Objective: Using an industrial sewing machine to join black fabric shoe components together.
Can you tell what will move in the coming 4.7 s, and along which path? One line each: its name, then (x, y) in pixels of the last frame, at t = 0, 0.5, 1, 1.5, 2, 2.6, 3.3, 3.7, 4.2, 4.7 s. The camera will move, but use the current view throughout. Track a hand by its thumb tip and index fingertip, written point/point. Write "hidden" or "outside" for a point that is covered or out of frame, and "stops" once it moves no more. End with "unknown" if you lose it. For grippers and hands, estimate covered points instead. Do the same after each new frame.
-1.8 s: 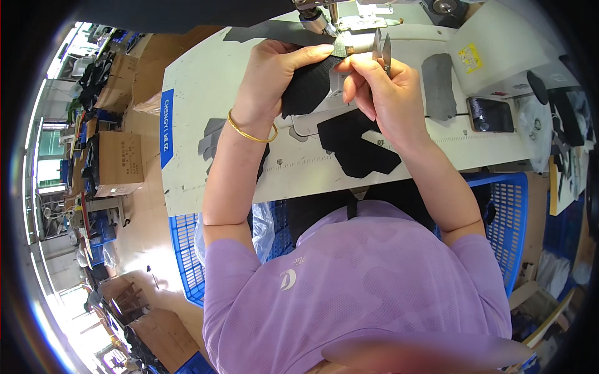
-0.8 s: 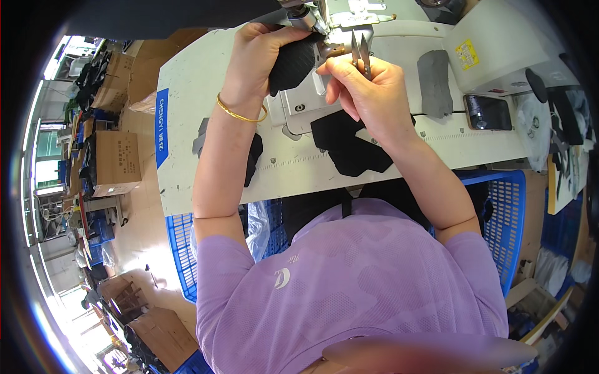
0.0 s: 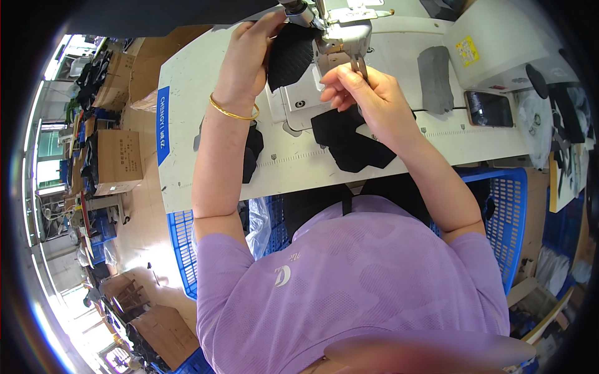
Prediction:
metal thread snips: (358, 65) (345, 108) (298, 109) (402, 108) (429, 107) (413, 62) (408, 54) (404, 47) (385, 106) (368, 119)
black shoe panel with gray strip: (290, 50) (265, 95) (248, 136) (241, 153) stops
long black fabric piece: (352, 122) (352, 122) (352, 122) (369, 119) (393, 93) hidden hidden hidden hidden hidden
black fabric shoe panel: (356, 150) (356, 150) (356, 150) (356, 150) (367, 146) (346, 153) (346, 151) (350, 153) (346, 150) (343, 161)
gray fabric strip: (435, 79) (435, 79) (435, 79) (435, 79) (435, 79) (435, 79) (426, 84) (433, 84) (311, 140) (302, 147)
left hand: (281, 19)/(288, 16) (268, 83)/(266, 78) (249, 124)/(246, 120) (350, 135)/(346, 118) (363, 133)/(344, 95) (353, 137)/(357, 137) (340, 133)/(346, 133) (345, 135)/(350, 131) (333, 105)/(337, 94) (334, 109)/(339, 103)
right hand: (344, 67)/(329, 85) (334, 114)/(349, 105) (298, 120)/(317, 113) (391, 109)/(402, 101) (407, 107)/(413, 106) (417, 68)/(412, 53) (413, 62)/(408, 40) (413, 55)/(413, 49) (356, 111)/(355, 122) (348, 117)/(349, 131)

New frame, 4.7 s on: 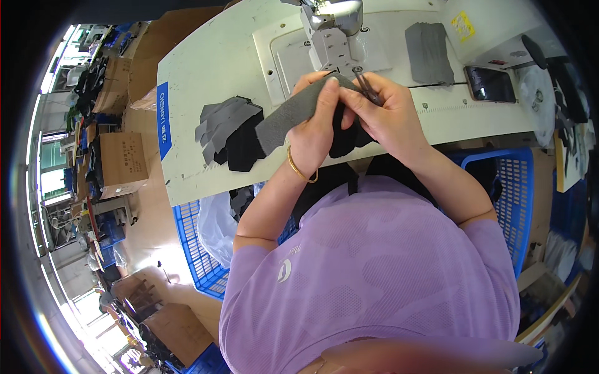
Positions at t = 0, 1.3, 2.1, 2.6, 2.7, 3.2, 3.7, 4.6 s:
metal thread snips: (367, 91) (381, 90) (372, 66) (360, 21) (361, 20) (356, 22) (367, 22) (354, 20)
black fabric shoe panel: (343, 131) (338, 121) (322, 95) (300, 53) (298, 50) (293, 49) (288, 53) (284, 42)
gray fabric strip: (298, 109) (291, 92) (273, 59) (254, 11) (252, 8) (256, 2) (257, 4) outside
left hand: (333, 83)/(337, 78) (326, 76)/(322, 73) (314, 50)/(314, 46) (304, 14)/(303, 15) (305, 12)/(303, 9) (303, 11)/(303, 6) (309, 21)/(311, 27) (298, 13)/(303, 5)
right hand: (347, 90)/(348, 104) (355, 92)/(352, 102) (343, 67)/(342, 76) (333, 25)/(331, 44) (333, 24)/(331, 44) (332, 28)/(331, 52) (339, 26)/(329, 44) (328, 31)/(316, 42)

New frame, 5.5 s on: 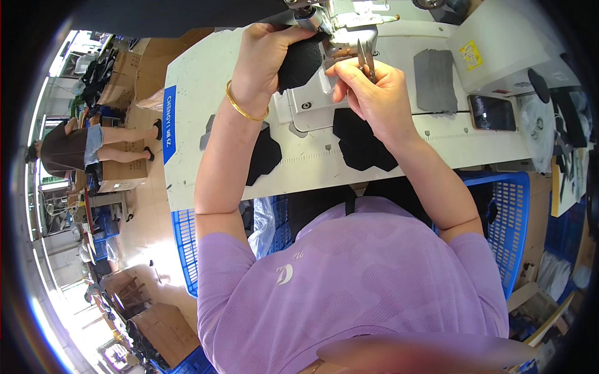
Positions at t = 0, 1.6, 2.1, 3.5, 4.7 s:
metal thread snips: (366, 61) (389, 114) (389, 110) (436, 38) (378, 103)
black fabric shoe panel: (299, 64) (238, 146) stops
gray fabric strip: (277, 19) (227, 125) stops
black fabric shoe panel: (351, 126) (351, 126) (351, 126) (309, 131) (332, 138)
gray fabric strip: (435, 81) (435, 81) (435, 81) (435, 84) (289, 118)
left hand: (310, 30)/(313, 23) (243, 145)/(205, 136) (308, 133)/(304, 107) (309, 107)/(309, 104) (323, 96)/(324, 93)
right hand: (342, 68)/(330, 78) (368, 118)/(380, 113) (382, 117)/(389, 106) (422, 41)/(430, 42) (355, 105)/(359, 96)

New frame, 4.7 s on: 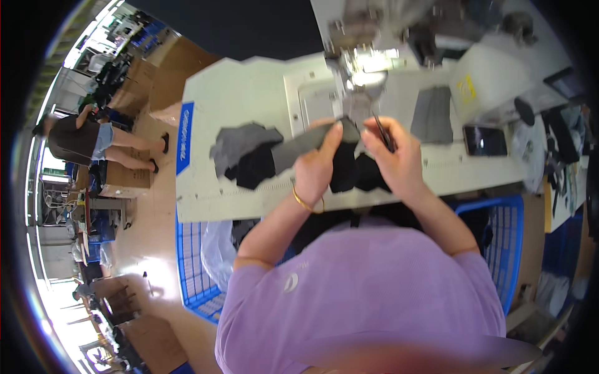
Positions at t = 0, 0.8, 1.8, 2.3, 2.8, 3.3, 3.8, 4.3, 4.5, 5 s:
metal thread snips: (385, 135) (389, 133) (383, 117) (381, 90) (377, 90) (377, 90) (373, 93) (370, 98) (372, 101) (373, 129)
black fabric shoe panel: (343, 164) (357, 167) (350, 147) (337, 120) (331, 117) (324, 116) (321, 106) (321, 97) stops
gray fabric strip: (307, 144) (318, 137) (312, 114) (307, 78) (306, 70) (307, 65) (309, 60) (309, 56) (309, 56) (293, 57)
left hand: (339, 127)/(339, 124) (348, 124)/(349, 124) (343, 101)/(344, 103) (342, 79)/(341, 77) (342, 77)/(343, 76) (340, 86)/(340, 88) (336, 76)/(339, 72) (329, 68)/(335, 62) (331, 68)/(334, 61) (320, 66)/(325, 62)
right hand: (366, 136)/(369, 128) (377, 137)/(370, 145) (366, 119)/(365, 124) (364, 91)/(359, 103) (361, 94)/(356, 104) (359, 94)/(354, 107) (355, 98)/(349, 106) (355, 103)/(345, 109) (356, 104)/(348, 111) (380, 106)/(354, 120)

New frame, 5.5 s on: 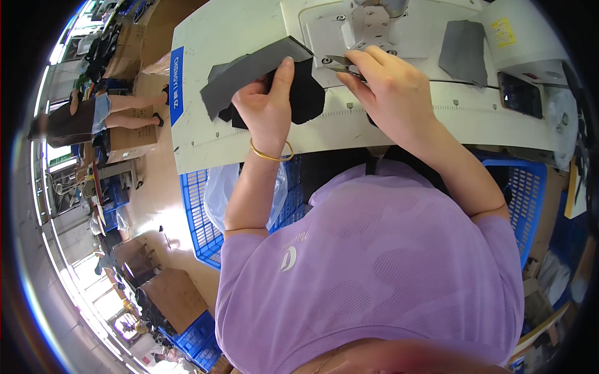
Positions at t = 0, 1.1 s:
metal thread snips: (344, 65) (456, 22)
black fabric shoe panel: (302, 93) (269, 99)
left hand: (288, 61)/(286, 63) (408, 119)/(409, 105)
right hand: (346, 77)/(358, 69) (456, 29)/(459, 20)

